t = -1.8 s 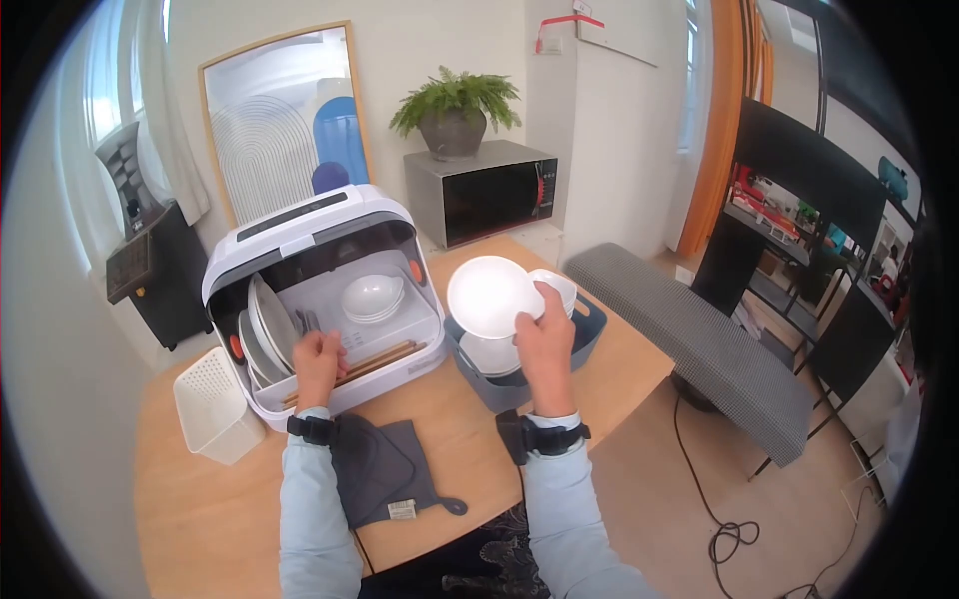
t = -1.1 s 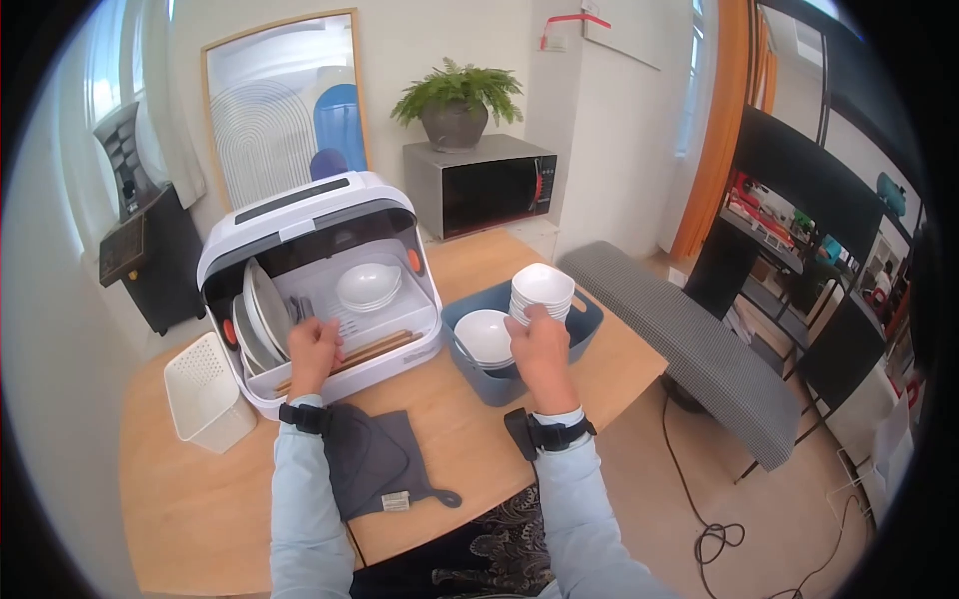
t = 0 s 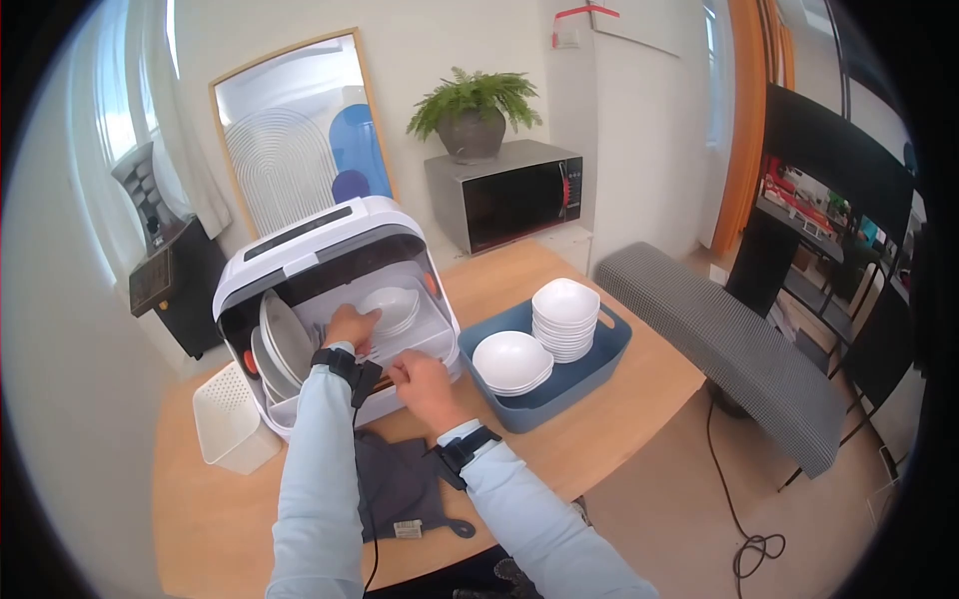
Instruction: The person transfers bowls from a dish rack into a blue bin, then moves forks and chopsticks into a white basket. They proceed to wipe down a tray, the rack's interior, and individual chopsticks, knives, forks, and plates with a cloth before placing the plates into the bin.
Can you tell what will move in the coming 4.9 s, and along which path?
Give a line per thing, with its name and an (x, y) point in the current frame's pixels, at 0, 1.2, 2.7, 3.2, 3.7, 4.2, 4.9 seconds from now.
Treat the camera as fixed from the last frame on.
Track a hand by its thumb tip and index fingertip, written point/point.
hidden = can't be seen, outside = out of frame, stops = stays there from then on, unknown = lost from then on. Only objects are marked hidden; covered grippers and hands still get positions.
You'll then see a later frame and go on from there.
white bowl: (390, 307) (376, 340) (504, 357) stops
white bowl: hidden hidden (373, 331) (373, 331) (383, 327) (374, 331) (423, 318)
left hand: (377, 312)/(365, 331) (344, 348)/(347, 344) (336, 354)/(337, 360) (344, 355)/(344, 361) (366, 338)/(350, 335) (347, 343)/(353, 349) (330, 347)/(342, 372)
right hand: (394, 368)/(398, 365) (403, 348)/(413, 348) (480, 320)/(495, 320) (399, 389)/(411, 377) (403, 391)/(412, 378) (386, 377)/(401, 342) (428, 361)/(444, 352)

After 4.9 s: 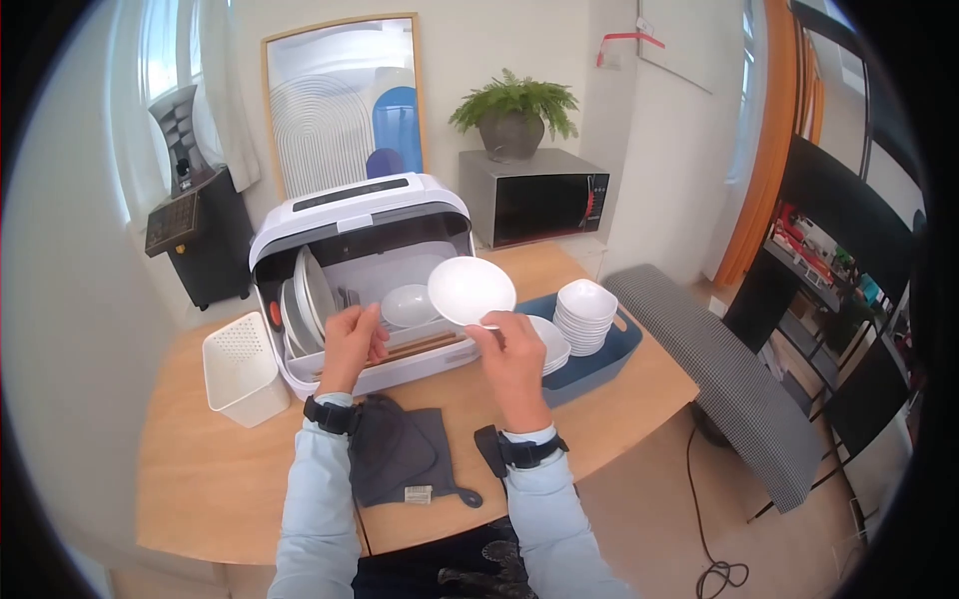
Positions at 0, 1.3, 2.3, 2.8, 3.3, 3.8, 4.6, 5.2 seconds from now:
white bowl: (470, 291) (531, 336) (531, 336) (531, 336) hidden hidden hidden hidden
white bowl: (409, 305) (409, 305) (404, 292) (404, 315) (510, 302) (528, 329) stops
left hand: (375, 305)/(380, 332) (372, 320)/(369, 334) (382, 300)/(378, 292) (370, 312)/(376, 322) (372, 318)/(376, 332) (377, 319)/(379, 331) (387, 330)/(382, 334) (396, 330)/(389, 335)
right hand: (473, 328)/(488, 322) (428, 343)/(429, 341) (433, 337)/(436, 320) (415, 349)/(425, 339) (505, 336)/(523, 332) (538, 352)/(550, 347) (434, 373)/(443, 356) (442, 370)/(444, 350)

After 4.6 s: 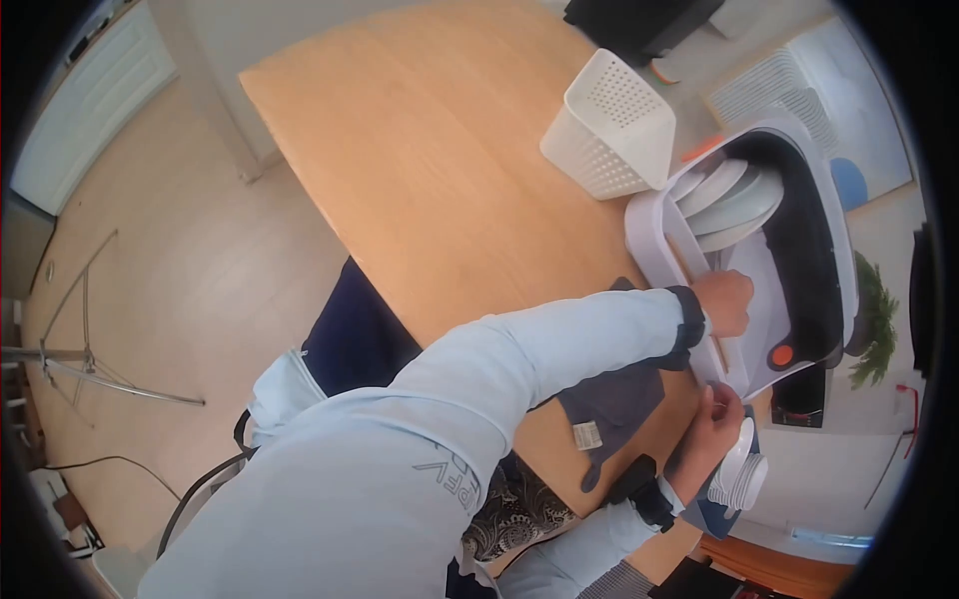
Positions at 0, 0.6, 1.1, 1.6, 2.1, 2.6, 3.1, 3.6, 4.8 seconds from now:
medium white plate: (710, 187) (710, 187) (710, 187) (710, 187) (710, 187) (710, 187) (733, 181) (734, 206) (736, 230)
large pale blue plate: (737, 204) (737, 204) (737, 204) (737, 204) (737, 204) (737, 204) (737, 204) (765, 233) (747, 302)
large white plate: (742, 228) (742, 228) (742, 228) (742, 228) (742, 228) (742, 228) (742, 228) (774, 257) hidden
left hand: (740, 319)/(728, 308) (742, 329)/(731, 319) (775, 252)/(761, 245) (751, 195)/(735, 201) (738, 182)/(721, 194) (725, 148)/(714, 168) stops
right hand: (709, 391)/(722, 389) (711, 396)/(728, 389) (735, 376)/(738, 384) (735, 381)/(737, 385) (758, 316)/(757, 322) (709, 200)/(711, 212) (720, 201)/(716, 209) (736, 226)/(724, 242) (728, 265)/(739, 275)

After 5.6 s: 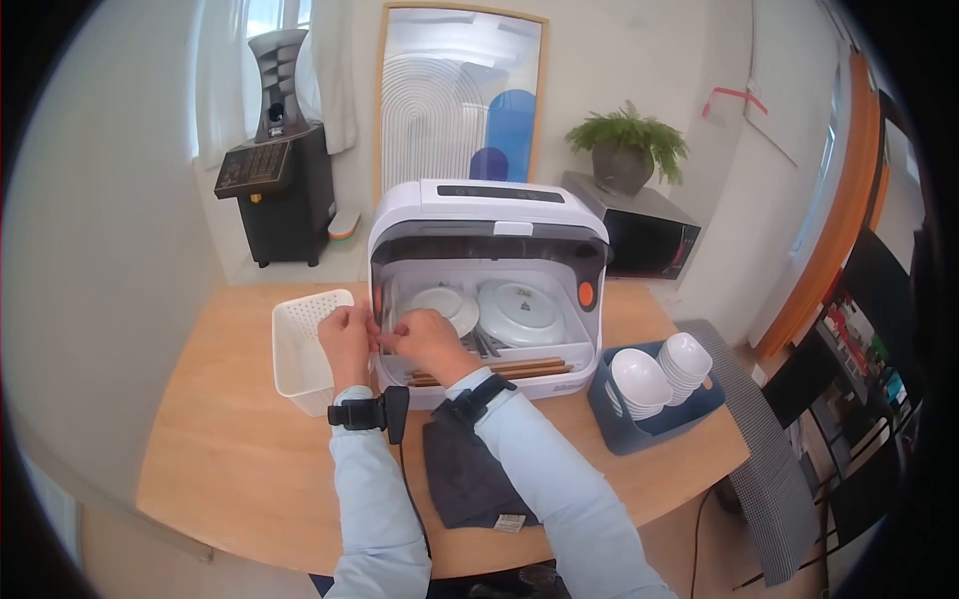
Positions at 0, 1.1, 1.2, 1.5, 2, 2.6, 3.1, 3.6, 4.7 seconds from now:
small white saucer: hidden (554, 343) (589, 349) (678, 365) (478, 369) (474, 393) (473, 394) (478, 390) (659, 370)
left hand: (361, 300)/(371, 318) (510, 338)/(503, 341) (508, 341)/(500, 345) (458, 320)/(450, 328) (490, 346)/(486, 356) (478, 369)/(469, 379) (477, 370)/(472, 380) (463, 355)/(455, 362) (440, 357)/(430, 354)
right hand: (388, 337)/(403, 337) (596, 344)/(583, 349) (625, 352)/(613, 355) (706, 374)/(694, 375) (521, 363)/(508, 369) (511, 384)/(505, 393) (512, 383)/(509, 393) (513, 383)/(509, 389) (679, 373)/(673, 376)

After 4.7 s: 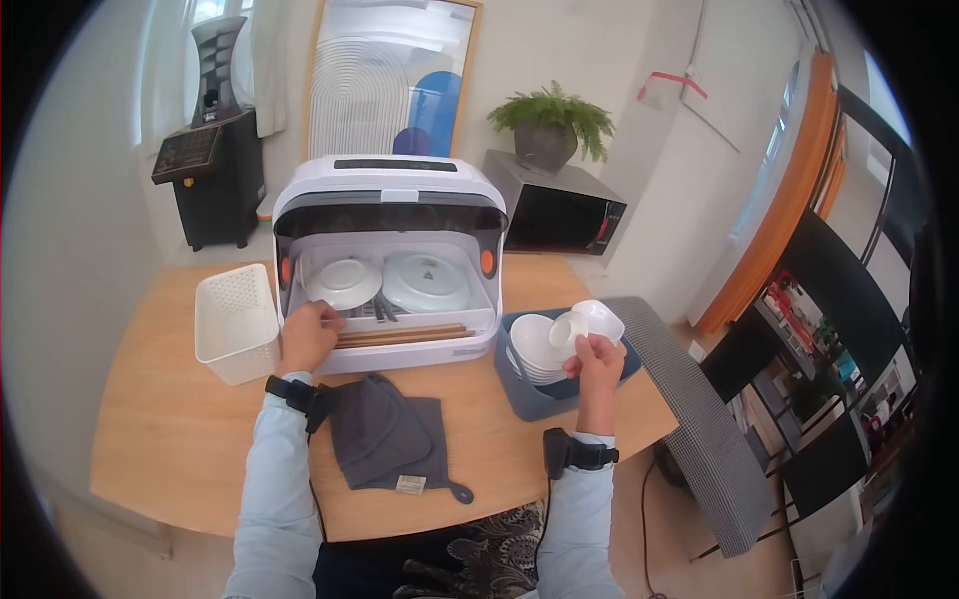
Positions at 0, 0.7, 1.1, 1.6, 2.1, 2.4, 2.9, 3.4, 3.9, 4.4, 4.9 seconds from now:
small white saucer: (566, 335) (544, 348) (540, 349) (540, 349) (540, 349) (540, 349) (540, 349) (540, 349) (540, 349) hidden hidden
small white saucer: hidden hidden hidden hidden hidden hidden (345, 274) (360, 272) (371, 267) (526, 317) (541, 341)
left hand: (340, 322)/(332, 320) (340, 321)/(333, 319) (325, 310)/(321, 309) (319, 303)/(310, 304) (319, 257)/(317, 256) (318, 257)/(318, 256) (335, 276)/(335, 286) (342, 270)/(348, 288) (332, 260)/(342, 293) (336, 287)/(332, 304) (332, 288)/(329, 305)
right hand: (580, 336)/(575, 339) (554, 352)/(562, 340) (400, 323)/(405, 321) (346, 301)/(352, 299) (367, 275)/(367, 281) (376, 273)/(374, 283) (367, 279)/(372, 287) (379, 275)/(384, 279) (389, 263)/(395, 267) (543, 308)/(550, 308) (560, 342)/(571, 350)

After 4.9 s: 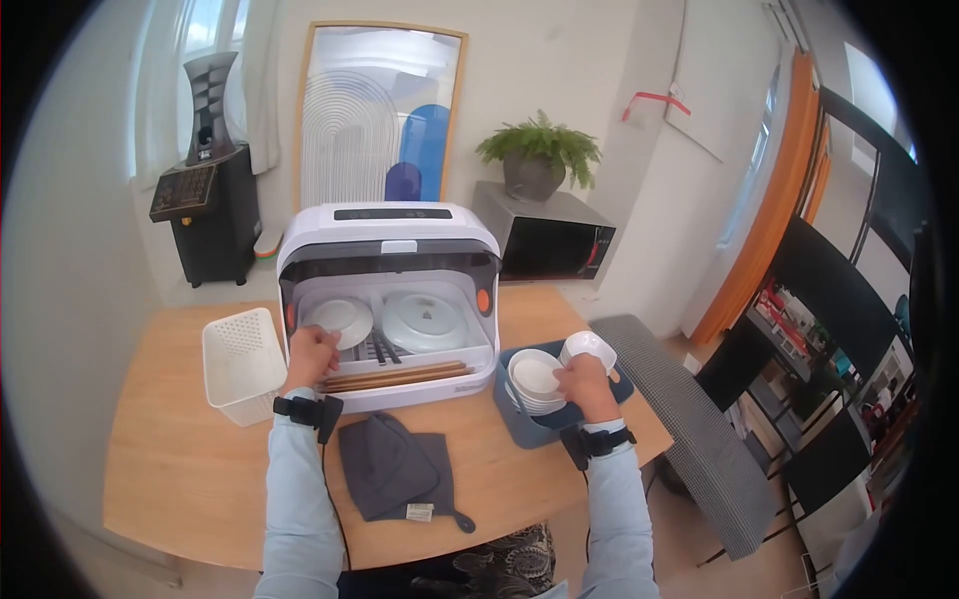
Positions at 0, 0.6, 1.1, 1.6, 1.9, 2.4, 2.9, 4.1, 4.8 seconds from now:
medium white plate: (337, 322) (337, 322) (337, 322) (347, 319) (342, 318) (323, 298) (341, 312) (442, 327) (629, 388)
left hand: (337, 334)/(335, 349) (337, 336)/(332, 348) (333, 340)/(326, 342) (354, 346)/(342, 322) (354, 338)/(355, 330) (320, 319)/(321, 307) (328, 332)/(327, 314) (345, 332)/(355, 345) (355, 343)/(358, 351)
right hand: (556, 374)/(567, 381) (418, 335)/(423, 339) (410, 339)/(411, 344) (409, 339)/(412, 343) (410, 340)/(412, 343) (410, 339)/(414, 341) (410, 335)/(412, 341) (478, 331)/(475, 336) (660, 372)/(658, 374)

